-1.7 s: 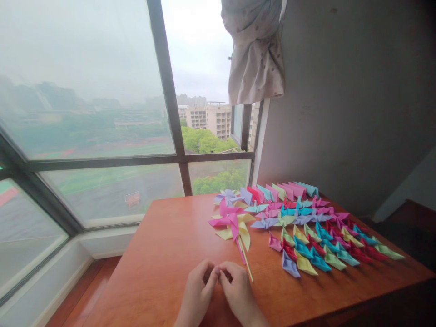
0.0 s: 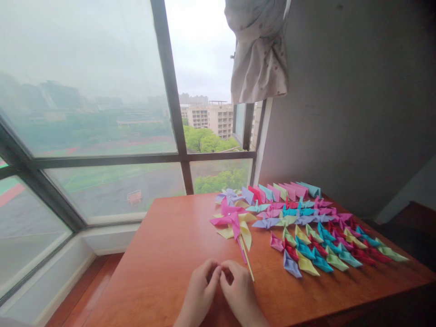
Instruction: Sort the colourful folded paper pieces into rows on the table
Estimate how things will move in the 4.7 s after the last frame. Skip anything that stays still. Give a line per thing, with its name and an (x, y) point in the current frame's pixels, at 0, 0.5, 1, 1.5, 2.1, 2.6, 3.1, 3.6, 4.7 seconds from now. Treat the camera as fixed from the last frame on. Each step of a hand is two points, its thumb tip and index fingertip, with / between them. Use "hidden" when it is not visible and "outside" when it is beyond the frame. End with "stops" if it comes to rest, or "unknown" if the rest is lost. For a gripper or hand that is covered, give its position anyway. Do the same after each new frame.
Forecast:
pink paper pinwheel: (230, 216) (230, 216) (230, 216) (230, 216) (230, 216) (229, 216) (230, 217) (209, 215) (153, 204)
left hand: (222, 268)/(223, 278) (222, 269)/(227, 269) (222, 269)/(228, 271) (222, 270)/(229, 269) (220, 272)/(227, 275) (220, 272)/(225, 277) (221, 274)/(225, 278) (220, 264)/(223, 267) (159, 219)/(156, 223)
right hand: (224, 273)/(218, 274) (224, 265)/(219, 274) (223, 266)/(217, 276) (223, 265)/(218, 277) (223, 267)/(219, 279) (244, 251)/(245, 253) (244, 249)/(244, 253) (227, 263)/(227, 269) (246, 257)/(243, 262)

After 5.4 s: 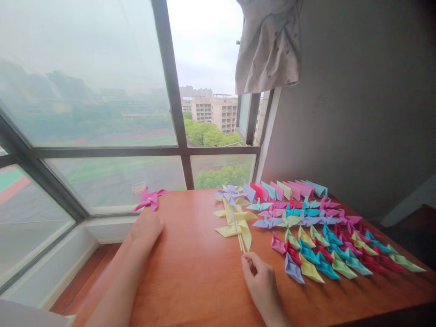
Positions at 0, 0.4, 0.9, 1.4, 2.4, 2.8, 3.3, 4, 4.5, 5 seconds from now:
pink paper pinwheel: (150, 199) (155, 198) (161, 196) stops
lavender paper pinwheel: (230, 193) (230, 193) (230, 193) (230, 193) (189, 184) (177, 187) (190, 194) (185, 196) stops
yellow paper pinwheel: (236, 225) (236, 225) (236, 225) (236, 225) (236, 225) (236, 225) (236, 225) (236, 225) (236, 221) (213, 229)
left hand: (159, 218)/(156, 217) (161, 221)/(161, 221) (162, 221)/(162, 222) (221, 217)/(220, 220) (192, 217)/(189, 225) (179, 217)/(177, 224) (189, 222)/(186, 225) (183, 225)/(181, 229) (205, 243)/(202, 255) (220, 258)/(218, 272)
right hand: (244, 259)/(241, 265) (244, 259)/(241, 266) (244, 260)/(241, 266) (245, 259)/(241, 263) (247, 261)/(241, 264) (248, 262)/(244, 262) (249, 261)/(248, 265) (249, 260)/(249, 262) (249, 261)/(248, 267) (226, 270)/(223, 277)

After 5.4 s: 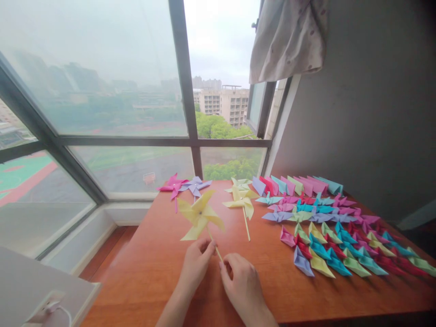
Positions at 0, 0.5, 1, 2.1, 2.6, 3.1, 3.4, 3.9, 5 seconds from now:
yellow paper pinwheel: (200, 214) (182, 213) (155, 204) stops
yellow paper pinwheel: (241, 201) (241, 201) (241, 201) (238, 199) (222, 195) (147, 217) (147, 230) stops
pale green paper pinwheel: (240, 185) (240, 185) (240, 185) (240, 185) (240, 185) (240, 185) (240, 185) (238, 186) (210, 184)
left hand: (217, 241)/(216, 252) (200, 250)/(199, 262) (190, 258)/(192, 267) (194, 258)/(192, 267) (193, 258)/(192, 267) (196, 269)/(201, 272) (198, 266)/(196, 277) stops
right hand: (225, 263)/(224, 271) (212, 250)/(210, 256) (178, 229)/(182, 224) (250, 229)/(250, 230) (238, 230)/(237, 235) (186, 241)/(185, 242) (217, 219)/(219, 218) (246, 211)/(246, 208) (220, 214)/(218, 213)

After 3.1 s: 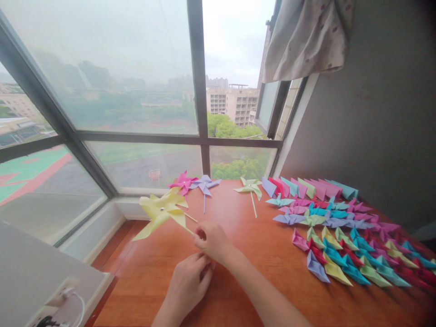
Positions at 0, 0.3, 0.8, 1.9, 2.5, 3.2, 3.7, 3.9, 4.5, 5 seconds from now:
yellow paper pinwheel: (161, 212) (161, 225) stops
pale green paper pinwheel: (250, 186) (250, 186) (248, 186) (221, 183) stops
left hand: (209, 266)/(214, 270) (211, 263)/(209, 274) (210, 261)/(208, 273) (211, 262)/(209, 271) (237, 244)/(239, 246) (249, 236)/(252, 240) stops
right hand: (198, 237)/(198, 238) (228, 218)/(229, 217) (257, 211)/(256, 209) (230, 212)/(229, 212) (252, 229)/(249, 231) stops

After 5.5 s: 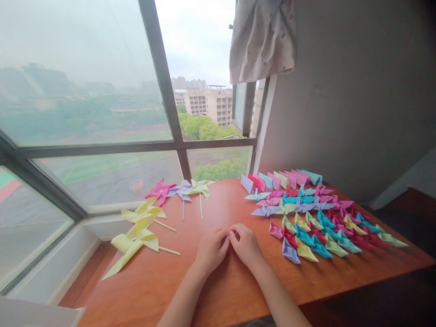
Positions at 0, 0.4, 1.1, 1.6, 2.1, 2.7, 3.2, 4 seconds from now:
bunch of colourful paper boats: (294, 239) (294, 239) (294, 239) (294, 239) (294, 239) (294, 239) (298, 239) (231, 231)
left hand: (228, 238)/(233, 240) (228, 239)/(233, 239) (227, 239)/(233, 240) (227, 240)/(233, 240) (228, 239)/(233, 240) (273, 274)/(270, 236) (305, 270)/(291, 228) (223, 239)/(229, 220)
right hand: (233, 233)/(229, 235) (233, 233)/(229, 235) (233, 233)/(229, 235) (233, 233)/(229, 235) (233, 233)/(229, 235) (321, 238)/(318, 231) (306, 239)/(304, 230) (233, 222)/(233, 218)

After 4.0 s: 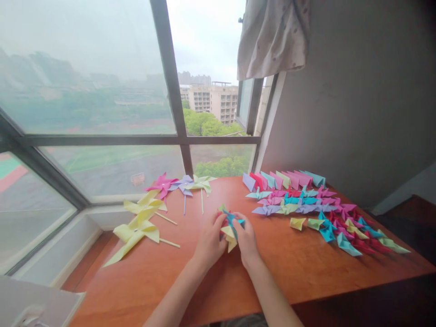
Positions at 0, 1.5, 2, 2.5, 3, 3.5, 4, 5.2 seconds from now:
bunch of colourful paper boats: (231, 227) (189, 216) stops
bunch of teal, green and yellow paper boats: (325, 230) (326, 227) (320, 226) (312, 229) (293, 237) (232, 209) (188, 194) (191, 195)
left hand: (224, 235)/(230, 216) (284, 251)/(287, 230) (308, 242)/(312, 226) (310, 242)/(313, 228) (285, 246)/(289, 246) (212, 208)/(215, 204) (193, 186)/(189, 180) (279, 210)/(269, 195)
right hand: (234, 219)/(234, 214) (329, 233)/(333, 221) (319, 233)/(318, 222) (312, 234)/(310, 224) (292, 240)/(290, 232) (231, 213)/(228, 206) (195, 187)/(191, 178) (278, 199)/(280, 192)

